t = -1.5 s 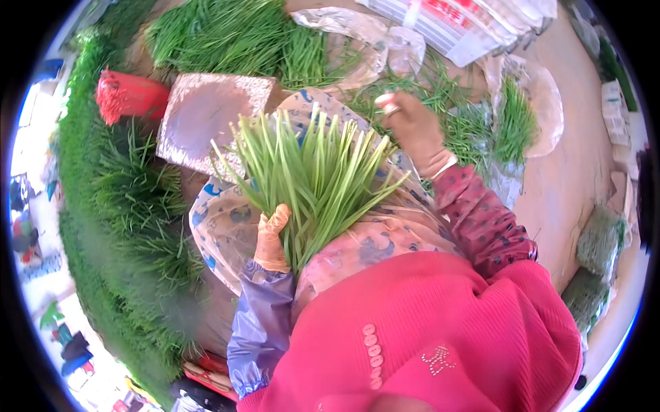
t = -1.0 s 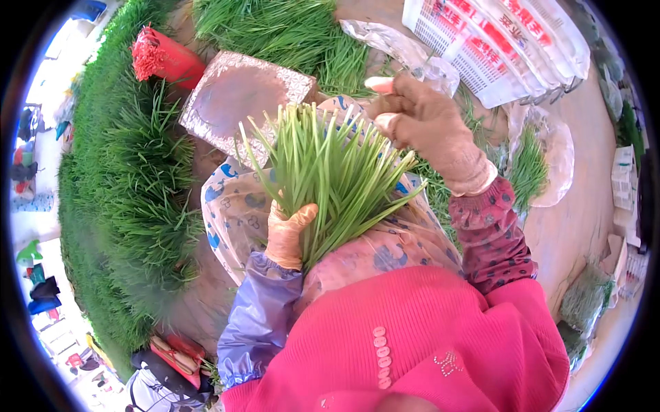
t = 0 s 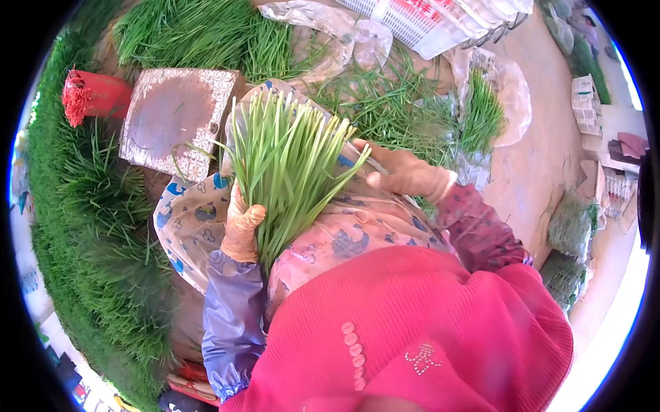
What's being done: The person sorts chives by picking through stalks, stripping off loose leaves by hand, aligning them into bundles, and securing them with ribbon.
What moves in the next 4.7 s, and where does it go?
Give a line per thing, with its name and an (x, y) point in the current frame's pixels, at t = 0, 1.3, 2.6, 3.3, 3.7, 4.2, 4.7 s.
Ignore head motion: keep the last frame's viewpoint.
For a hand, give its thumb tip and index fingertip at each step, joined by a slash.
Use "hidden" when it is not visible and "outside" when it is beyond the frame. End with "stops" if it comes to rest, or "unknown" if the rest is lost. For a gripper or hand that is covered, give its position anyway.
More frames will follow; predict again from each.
bunch of green chives: (284, 175) (287, 170) (290, 163) outside outside (174, 240) (217, 237)
left hand: (260, 210)/(253, 165) (290, 244)/(256, 172) (295, 174)/(253, 136) (215, 215)/(172, 172) (205, 221)/(163, 165) (117, 263)/(130, 91) (183, 212)/(204, 126)
right hand: (370, 180)/(363, 145) (343, 184)/(335, 120) (291, 145)/(263, 104) unknown

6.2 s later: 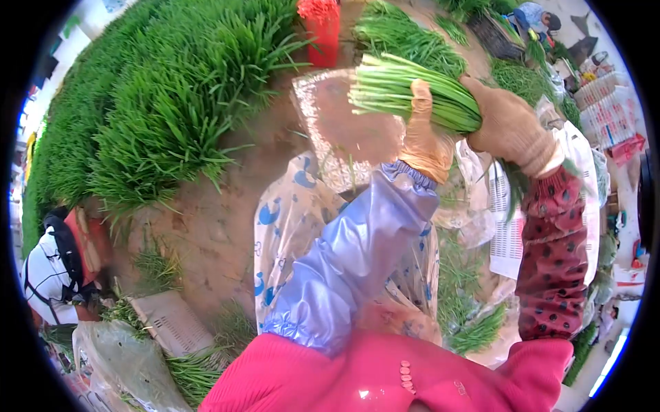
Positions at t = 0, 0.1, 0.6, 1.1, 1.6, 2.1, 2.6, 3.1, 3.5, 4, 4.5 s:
bunch of green chives: (438, 100) (439, 108) (445, 114) (432, 159) (428, 159) (430, 159) (427, 157) (426, 162) (427, 160) (445, 179) (443, 176)
thin red ribbon: hidden hidden hidden hidden hidden hidden hidden hidden (285, 5) (238, 124) (331, 121)
left hand: (415, 84)/(443, 76) (403, 98)/(441, 87) (390, 132)/(414, 126) (443, 175)/(426, 173) (315, 40)/(317, 41) (293, 13)/(291, 17) (292, 10)/(292, 15) (299, 6)/(292, 8) (288, 4)/(287, 3) (250, 88)/(254, 97) (364, 83)/(369, 82)
right hand: (474, 128)/(464, 87) (466, 120)/(453, 92) (400, 131)/(398, 119) (432, 174)/(438, 144) (433, 179)/(425, 161) (427, 164)/(423, 157) (425, 162)/(421, 158) (426, 164)/(422, 162) (426, 163)/(422, 161) (445, 182)/(438, 175) (446, 182)/(439, 173)

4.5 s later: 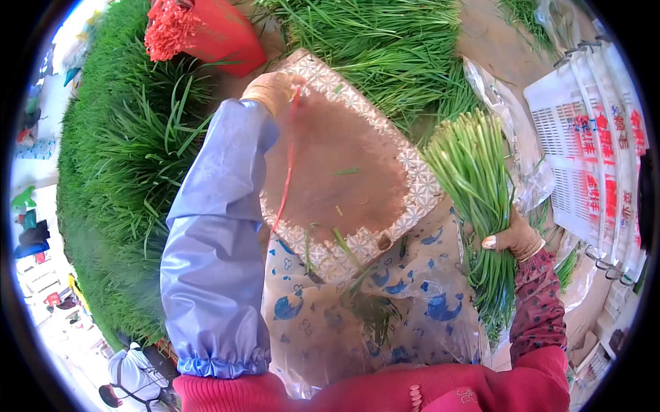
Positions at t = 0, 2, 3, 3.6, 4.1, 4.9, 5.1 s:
bunch of green chives: (483, 201) (364, 179) stops
thin red ribbon: (290, 165) (270, 237) stops
bunch of green chives: (435, 103) (451, 124) (489, 152) (475, 146) (475, 112) (517, 131) (512, 127)
left hand: (294, 93)/(302, 84) (411, 109)/(416, 123) (489, 156)/(468, 123) (475, 150)/(450, 134) (483, 128)/(478, 130) (517, 156)/(513, 132) (518, 140)/(513, 126)
right hand: (487, 244)/(475, 205) (460, 149)/(465, 157) (473, 165)/(468, 164) (464, 161)/(458, 162) (463, 156)/(465, 146) (532, 130)/(525, 126) (516, 128)/(512, 128)

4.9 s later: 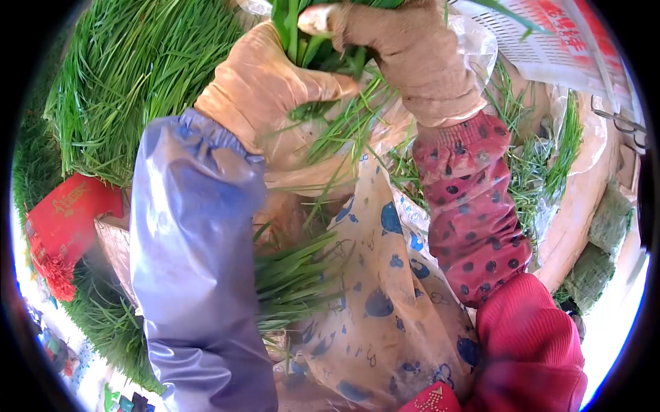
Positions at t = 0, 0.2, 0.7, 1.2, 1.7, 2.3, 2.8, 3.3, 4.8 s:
bunch of green chives: (322, 43) (318, 40) (335, 71) (337, 87) hidden outside (499, 410) (472, 409) (459, 402)
left hand: (359, 94)/(329, 45) (333, 62)/(325, 31) (311, 108)/(274, 27) outside/(226, 394) outside/(519, 396) outside outside/(461, 411) outside outside
right hand: (321, 24)/(318, 24) (311, 42)/(316, 44) (306, 38)/(330, 45) (347, 96)/(366, 75) unknown

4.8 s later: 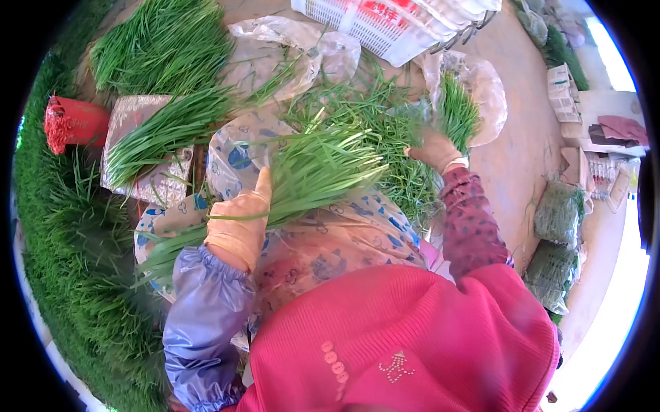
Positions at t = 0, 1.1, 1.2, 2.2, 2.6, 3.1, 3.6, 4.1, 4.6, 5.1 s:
bunch of green chives: (294, 183) (283, 198) (283, 199) (281, 200) (281, 203) (268, 178) (243, 168) (243, 165) (249, 160) (263, 164)
left hand: (245, 217)/(258, 168) (218, 232)/(238, 195) (218, 232)/(239, 195) (211, 231)/(246, 195) (214, 228)/(256, 197) (223, 248)/(217, 209) (239, 257)/(241, 232) (239, 251)/(237, 224) (250, 247)/(249, 219) (255, 245)/(252, 219)
right hand: (407, 145)/(417, 132) (421, 113)/(418, 115) (396, 140)/(395, 114) (363, 135)/(369, 126) (314, 154)/(318, 150) (385, 126)/(376, 110) (343, 73)/(335, 69) (322, 127)/(306, 97) (403, 68)/(393, 56) (299, 151)/(308, 135)

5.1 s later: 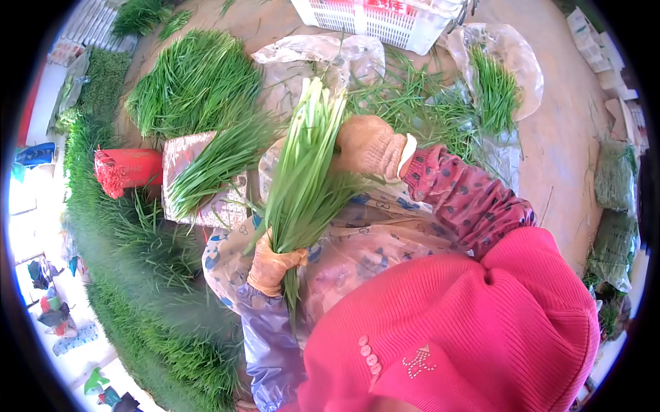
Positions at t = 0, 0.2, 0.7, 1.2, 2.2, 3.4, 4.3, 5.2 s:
bunch of green chives: (302, 180) (307, 175) (314, 183) (315, 185) (313, 182) (285, 188) (281, 192) (294, 194)
left hand: (306, 253)/(302, 231) (310, 250)/(306, 228) (305, 255)/(302, 235) (309, 246)/(304, 227) (296, 251)/(295, 231) (279, 265)/(277, 231) (286, 272)/(283, 241) (290, 276)/(291, 245)
right hand: (331, 163)/(339, 146) (339, 154)/(351, 149) (410, 89)/(412, 83) (332, 151)/(337, 148) (366, 128)/(359, 113) (354, 145)/(331, 130) (327, 176)/(304, 153) (394, 80)/(394, 85)

